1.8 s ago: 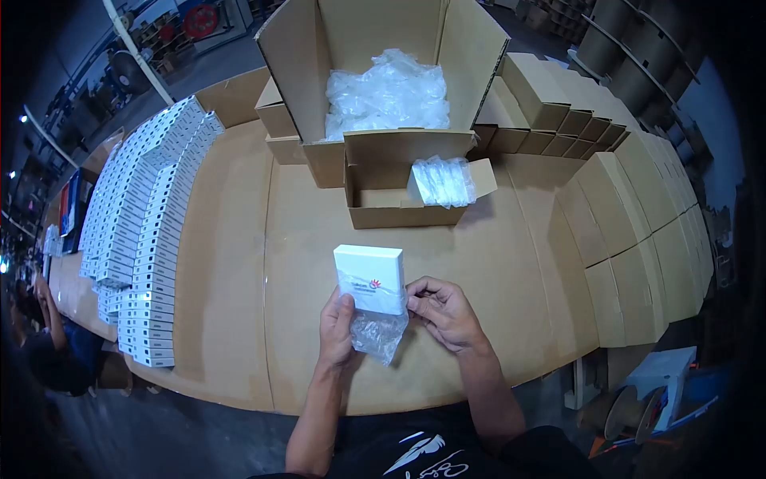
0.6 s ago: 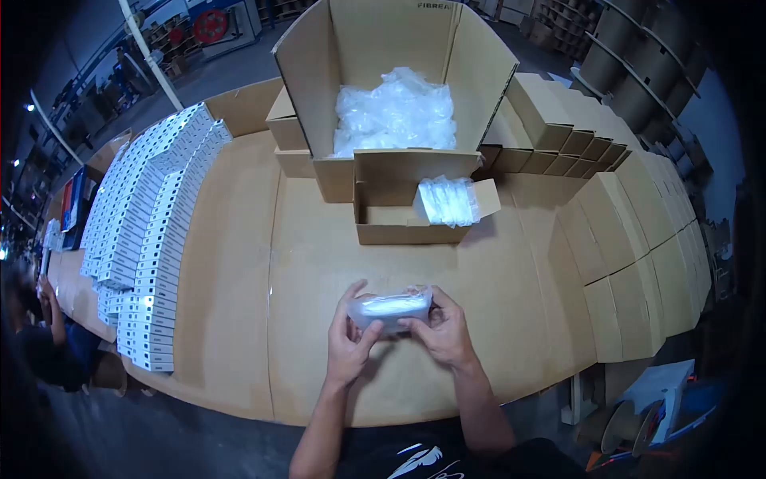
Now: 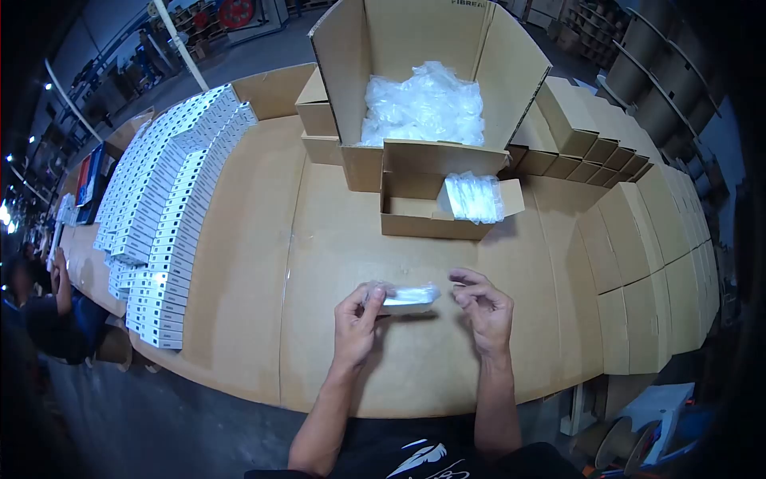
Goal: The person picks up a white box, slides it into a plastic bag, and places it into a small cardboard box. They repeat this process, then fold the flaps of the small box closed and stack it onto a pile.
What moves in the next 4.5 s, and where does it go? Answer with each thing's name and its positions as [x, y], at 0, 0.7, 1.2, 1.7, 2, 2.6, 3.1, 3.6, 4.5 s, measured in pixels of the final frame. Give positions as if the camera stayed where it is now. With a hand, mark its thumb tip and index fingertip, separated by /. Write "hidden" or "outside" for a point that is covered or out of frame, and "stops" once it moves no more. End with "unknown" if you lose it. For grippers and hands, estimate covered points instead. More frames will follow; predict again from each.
white box: [405, 298] [410, 311] [416, 310] [482, 219] [455, 175] [441, 191] stops
clear plastic bag: [402, 296] [407, 310] [416, 312] [482, 221] [455, 175] [441, 191] stops
left hand: [380, 289]/[393, 292] [370, 288]/[379, 289] [404, 317]/[406, 305] [425, 253]/[419, 215] [434, 247]/[433, 215] [429, 260]/[432, 225] [384, 257]/[387, 228] [194, 175]/[187, 159] [175, 147]/[174, 137]
right hand: [451, 300]/[450, 293] [425, 322]/[423, 303] [436, 317]/[438, 300] [503, 233]/[508, 216] [467, 200]/[477, 195] [444, 208]/[451, 204] [452, 208]/[459, 206] [235, 177]/[232, 166] [199, 136]/[187, 117]

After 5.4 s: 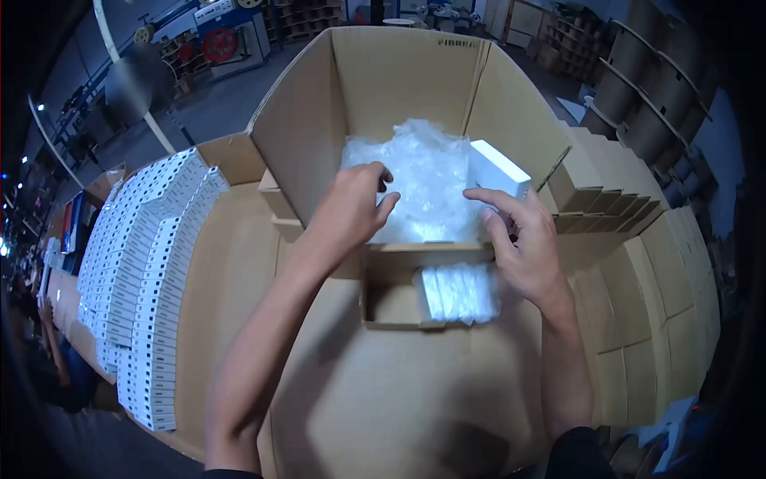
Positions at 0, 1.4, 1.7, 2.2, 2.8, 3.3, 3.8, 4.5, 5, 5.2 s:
white box: [498, 174] [444, 390] [432, 393] [424, 382] [449, 375] [371, 409] [380, 407] [383, 408] [381, 400] [384, 411]
clear plastic bag: hidden [398, 433] [391, 412] [372, 416] [374, 420] [382, 429] [371, 431] [381, 433] [378, 419] [381, 419]
left hand: [395, 195]/[386, 182] [363, 407]/[365, 373] [390, 432]/[384, 405] [373, 433]/[358, 407] [391, 441]/[366, 419] [395, 447]/[374, 415] [393, 444]/[368, 406] [376, 431]/[368, 404] [340, 413]/[356, 390] [340, 413]/[356, 390]
right hand: [495, 217]/[475, 199] [428, 425]/[424, 413] [426, 419]/[407, 417] [422, 408]/[411, 413] [455, 392]/[450, 370] [397, 410]/[419, 395] [389, 439]/[382, 425] [397, 413]/[383, 402] [416, 404]/[413, 391] [419, 402]/[416, 394]

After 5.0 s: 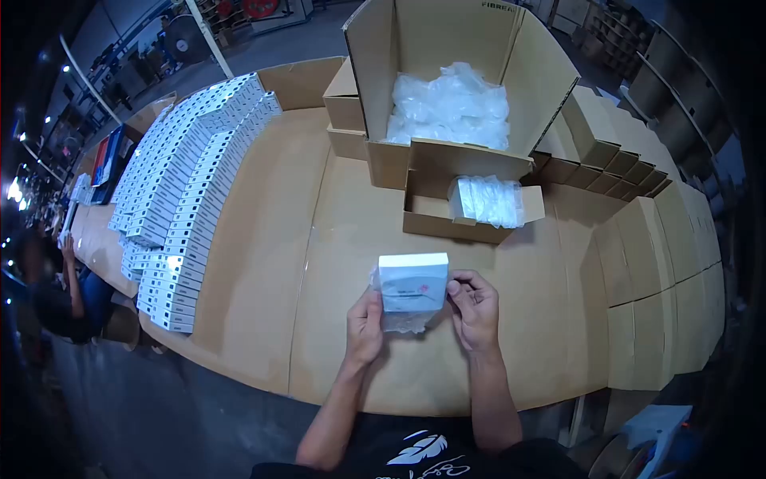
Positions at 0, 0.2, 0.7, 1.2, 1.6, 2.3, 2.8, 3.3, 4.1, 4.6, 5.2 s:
white box: [413, 283] [415, 293] [408, 294] [418, 301] [418, 291] [420, 297] [418, 307] [425, 310] [473, 175] [453, 188] [448, 196]
clear plastic bag: [408, 303] [411, 301] [406, 302] [418, 302] [415, 287] [417, 294] [417, 305] [424, 311] [474, 170] [453, 186] [448, 195]
left hand: [373, 292]/[389, 277] [373, 290]/[390, 274] [366, 294]/[380, 271] [378, 301]/[386, 270] [378, 295]/[395, 273] [394, 287]/[407, 289] [381, 286]/[400, 291] [414, 320]/[415, 292] [449, 269]/[446, 244] [449, 266]/[440, 253] [444, 267]/[439, 252]
right hand: [446, 286]/[445, 275] [449, 285]/[447, 278] [446, 288]/[444, 282] [452, 285]/[449, 281] [447, 291]/[453, 258] [463, 294]/[463, 288] [433, 316]/[434, 297] [438, 322]/[445, 302] [478, 200]/[489, 208] [458, 202]/[469, 197] [454, 206]/[461, 200]

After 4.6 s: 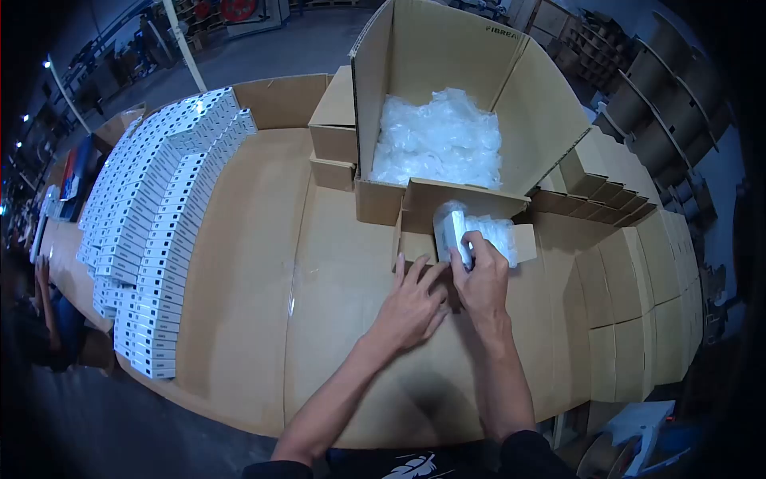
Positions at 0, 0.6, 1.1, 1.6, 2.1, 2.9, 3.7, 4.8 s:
white box: hidden hidden hidden [190, 136] [171, 156] [517, 117] [509, 123] [460, 325]
clear plastic bag: hidden hidden hidden hidden hidden hidden [473, 124] [423, 359]
left hand: [445, 313]/[436, 299] [441, 314]/[435, 299] [215, 218]/[207, 198] [179, 146]/[179, 128] [174, 182]/[166, 166] [446, 100]/[449, 82] [447, 80]/[445, 91] [412, 351]/[402, 338]
right hand: [456, 249]/[468, 245] [450, 250]/[456, 243] [343, 236]/[341, 189] [206, 145]/[196, 122] [173, 168]/[181, 139] [501, 132]/[499, 115] [495, 145]/[486, 147] [438, 356]/[439, 350]

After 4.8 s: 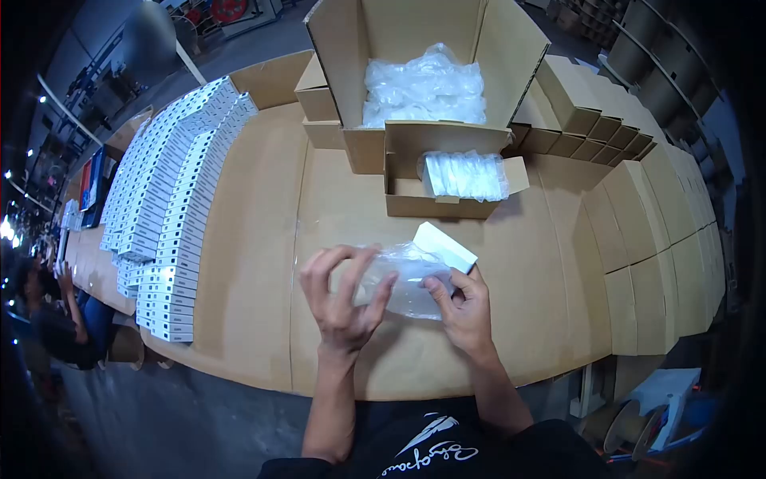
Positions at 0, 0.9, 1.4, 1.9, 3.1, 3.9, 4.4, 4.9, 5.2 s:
white box: [445, 250] [455, 268] [486, 224] [443, 252] [413, 276] [415, 301] [414, 294] [409, 308] [420, 293]
clear plastic bag: [405, 281] [409, 275] [408, 290] [418, 302] [411, 300] [413, 298] [408, 291] [407, 306] [413, 291]
left hand: [386, 267]/[372, 250] [420, 295]/[397, 266] [416, 309]/[398, 283] [426, 312]/[412, 287] [376, 291]/[390, 275] [395, 292]/[403, 286] [386, 285]/[396, 281] [366, 282]/[382, 287] [391, 303]/[374, 275]
right hand: [424, 282]/[428, 279] [438, 293]/[444, 292] [502, 245]/[529, 203] [464, 257]/[483, 232] [445, 289]/[449, 281] [432, 303]/[436, 276] [434, 311]/[429, 298] [427, 316]/[425, 298] [435, 306]/[435, 287]

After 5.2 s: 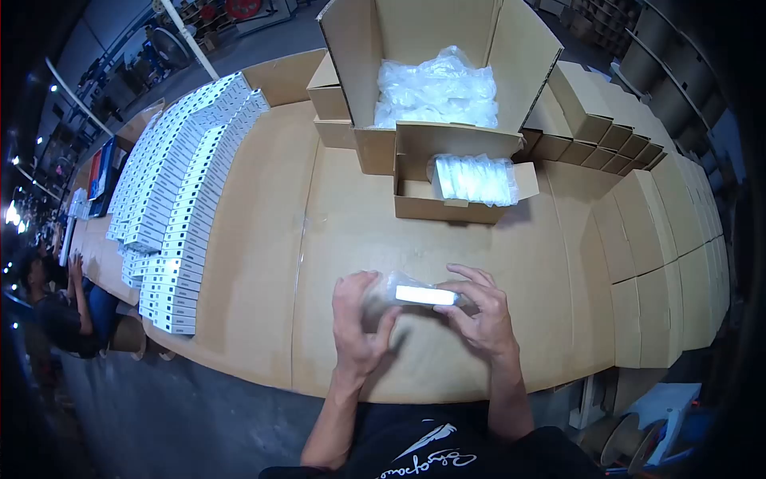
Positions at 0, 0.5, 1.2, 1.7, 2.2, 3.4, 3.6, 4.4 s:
white box: [425, 296] [426, 306] [436, 160] [424, 176] [432, 174] stops
clear plastic bag: [418, 293] [422, 307] [435, 155] [424, 174] [432, 174] stops
white box: hidden hidden hidden hidden hidden [206, 116] [196, 125] [495, 63]
left hand: [395, 304]/[380, 276] [408, 318]/[401, 297] [404, 229]/[400, 189] [399, 234]/[394, 193] [269, 219]/[254, 177] [199, 129]/[194, 117] [200, 143]/[193, 130] [434, 63]/[425, 53]
right hand: [440, 309]/[441, 290] [448, 311]/[449, 286] [443, 185]/[451, 177] [434, 188]/[439, 186] [412, 192]/[421, 157] [221, 111]/[214, 86] [198, 122]/[205, 109] [484, 92]/[474, 72]

